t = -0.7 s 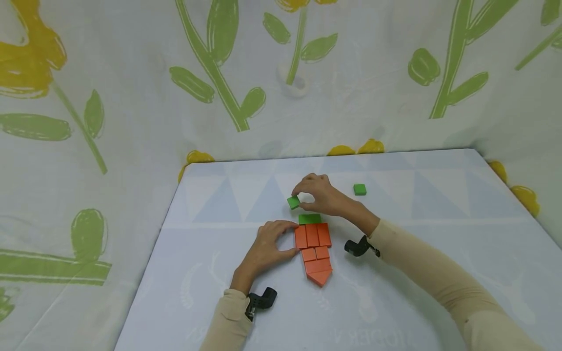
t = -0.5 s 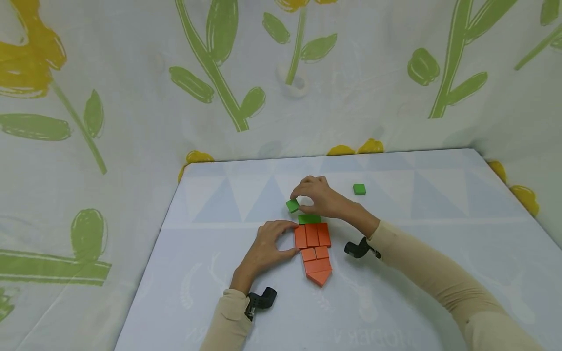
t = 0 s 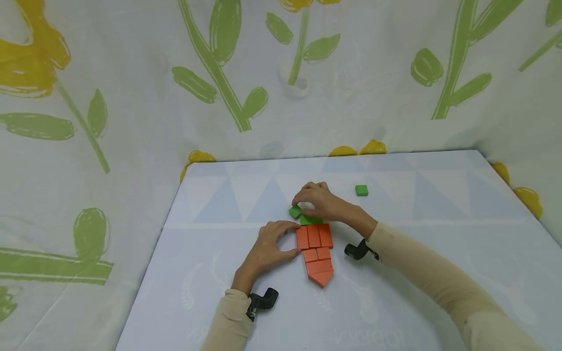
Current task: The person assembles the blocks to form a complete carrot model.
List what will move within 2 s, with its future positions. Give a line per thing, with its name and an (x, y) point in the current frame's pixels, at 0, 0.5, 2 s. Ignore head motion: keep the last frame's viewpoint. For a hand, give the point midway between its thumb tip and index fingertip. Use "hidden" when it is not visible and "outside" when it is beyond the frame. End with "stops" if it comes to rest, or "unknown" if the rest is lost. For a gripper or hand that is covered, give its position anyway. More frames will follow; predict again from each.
right hand: (295, 210) (301, 205) (362, 191)

